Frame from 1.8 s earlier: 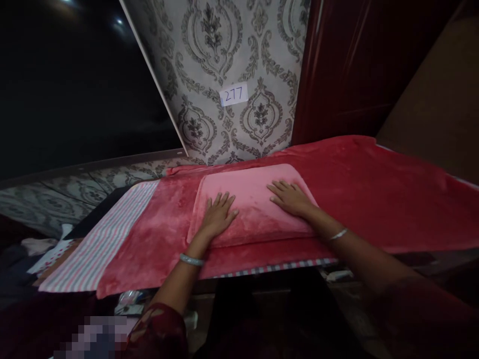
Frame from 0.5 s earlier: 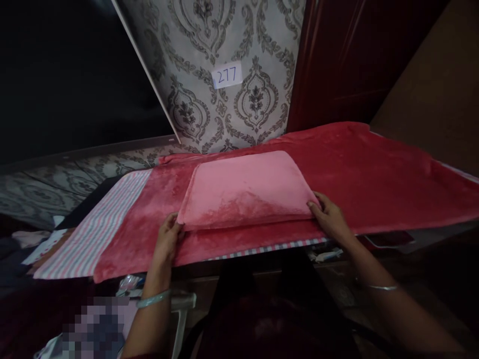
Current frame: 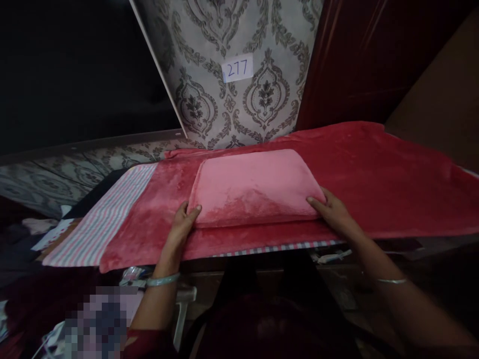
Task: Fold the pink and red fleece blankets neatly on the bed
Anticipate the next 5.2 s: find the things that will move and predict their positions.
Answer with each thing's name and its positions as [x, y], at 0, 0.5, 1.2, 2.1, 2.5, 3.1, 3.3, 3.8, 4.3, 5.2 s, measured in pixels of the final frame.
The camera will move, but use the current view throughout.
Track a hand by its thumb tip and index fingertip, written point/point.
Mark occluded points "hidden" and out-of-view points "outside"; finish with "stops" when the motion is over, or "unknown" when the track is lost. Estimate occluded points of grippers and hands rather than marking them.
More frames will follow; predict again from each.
left hand: [202, 206]/[197, 206] [191, 204]/[188, 206] [251, 208]/[244, 188] [248, 178]/[247, 166] [253, 180]/[249, 167] [252, 178]/[249, 164] [258, 183]/[257, 167] [215, 165]/[210, 163] [238, 167]/[229, 161] [233, 165]/[227, 160]
right hand: [309, 197]/[309, 187] [319, 196]/[323, 185] [267, 205]/[260, 192] [251, 171]/[244, 164] [278, 158]/[282, 153] [259, 163]/[256, 154] [254, 173]/[251, 165] [254, 173]/[251, 165] [250, 172]/[245, 162] [270, 155]/[271, 152]

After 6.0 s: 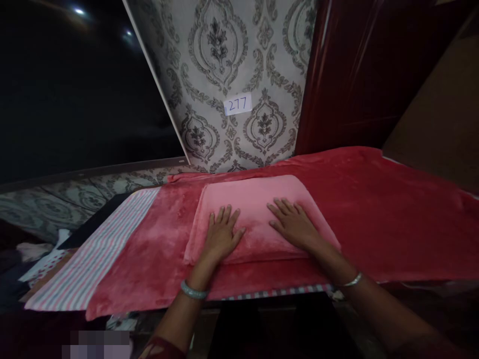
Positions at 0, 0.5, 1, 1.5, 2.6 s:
folded pink fleece blanket: [254, 214] [251, 216] [252, 217] [255, 220] [261, 222]
left hand: [241, 228]/[237, 211] [195, 235]/[190, 228] [197, 235]/[191, 226] [196, 242]/[193, 228] [197, 240]/[191, 226]
right hand: [270, 220]/[267, 205] [316, 221]/[319, 207] [318, 221]/[319, 205] [320, 223]/[318, 208] [320, 228]/[319, 207]

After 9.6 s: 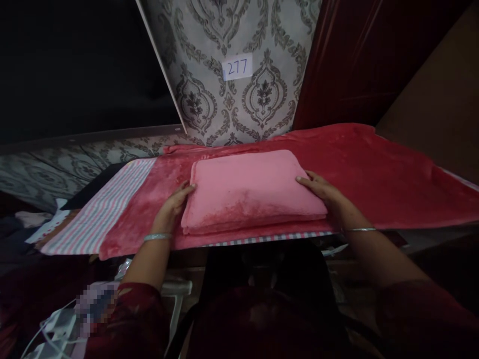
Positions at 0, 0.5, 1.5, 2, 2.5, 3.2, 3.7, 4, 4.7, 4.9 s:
folded pink fleece blanket: [250, 187] [249, 176] [247, 178] [250, 177] [250, 179] [245, 176] stops
left hand: [198, 185]/[194, 180] [194, 166]/[189, 150] [195, 198]/[188, 186] [194, 217]/[194, 197] [187, 215]/[192, 203] [186, 211]/[188, 203] [242, 182]/[236, 166] [245, 187]/[239, 172] unknown
right hand: [295, 178]/[294, 174] [299, 158]/[298, 146] [298, 189]/[299, 178] [294, 203]/[287, 183] [305, 202]/[298, 189] [313, 199]/[303, 186] [250, 179]/[248, 164] [250, 184]/[249, 171] [266, 163]/[267, 154] [254, 165]/[255, 155]

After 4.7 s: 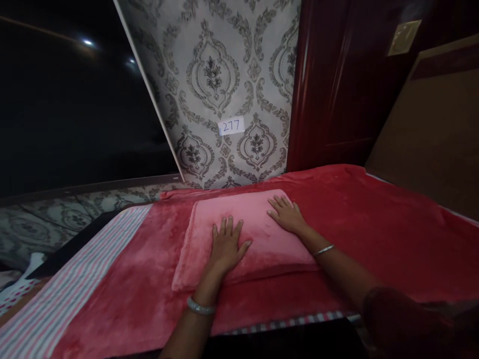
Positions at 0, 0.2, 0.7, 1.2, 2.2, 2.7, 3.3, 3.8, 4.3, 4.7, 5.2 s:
right hand: [269, 211]/[269, 200] [256, 215]/[256, 202] [242, 231]/[241, 215] [240, 229]/[241, 213] [262, 201]/[264, 195] [257, 218]/[255, 207] [262, 239]/[256, 226] [261, 232]/[254, 219] [274, 211]/[273, 201] [237, 233]/[230, 221] [259, 205]/[260, 196]

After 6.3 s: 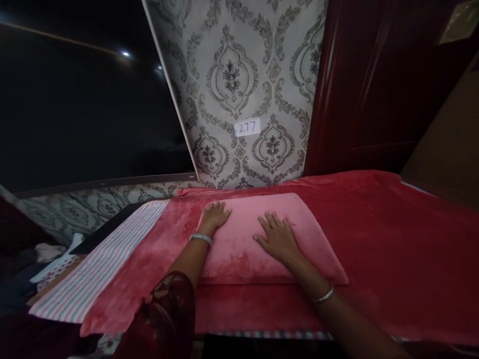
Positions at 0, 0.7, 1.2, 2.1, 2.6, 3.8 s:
right hand: [255, 235]/[259, 218] [250, 219]/[247, 208] [270, 207]/[272, 198] [270, 207]/[272, 198] [271, 206]/[274, 199] [327, 274]/[329, 239]

